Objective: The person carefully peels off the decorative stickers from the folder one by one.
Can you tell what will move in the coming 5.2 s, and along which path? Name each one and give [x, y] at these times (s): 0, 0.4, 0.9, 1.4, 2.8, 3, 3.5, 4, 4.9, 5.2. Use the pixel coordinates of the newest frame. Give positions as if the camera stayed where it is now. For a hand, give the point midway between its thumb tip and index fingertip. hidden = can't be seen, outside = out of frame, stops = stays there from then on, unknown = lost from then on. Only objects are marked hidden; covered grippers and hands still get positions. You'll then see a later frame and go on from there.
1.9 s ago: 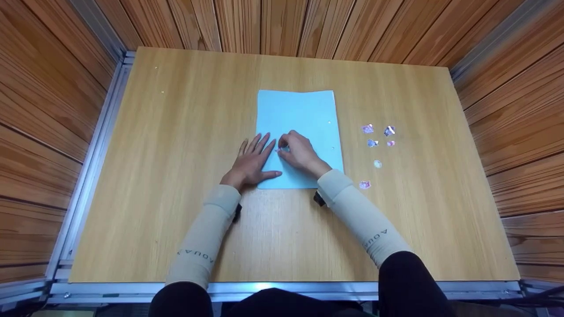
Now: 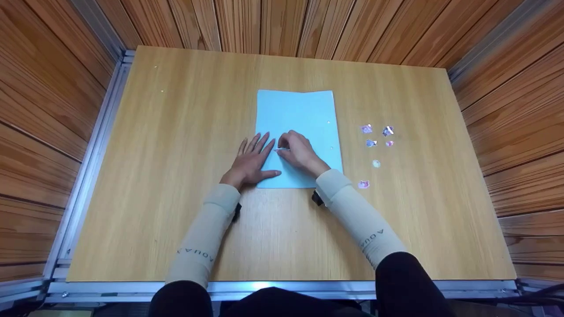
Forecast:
small purple decorative sticker: [279, 149] [279, 148] [277, 150] [277, 151] [277, 151] [278, 150] [279, 151] [298, 150] [315, 191] [313, 205]
right hand: [282, 149] [282, 148] [283, 148] [282, 148] [283, 148] [284, 147] [284, 147] [304, 149] [320, 188] [318, 203]

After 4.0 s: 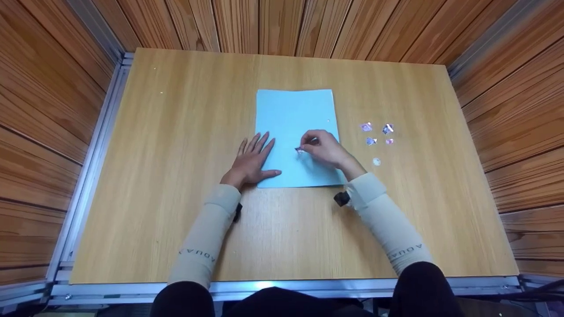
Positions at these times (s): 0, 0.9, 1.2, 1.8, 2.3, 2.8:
small purple decorative sticker: [298, 150] [315, 190] [314, 204] [315, 209] stops
right hand: [304, 148] [321, 187] [319, 202] stops

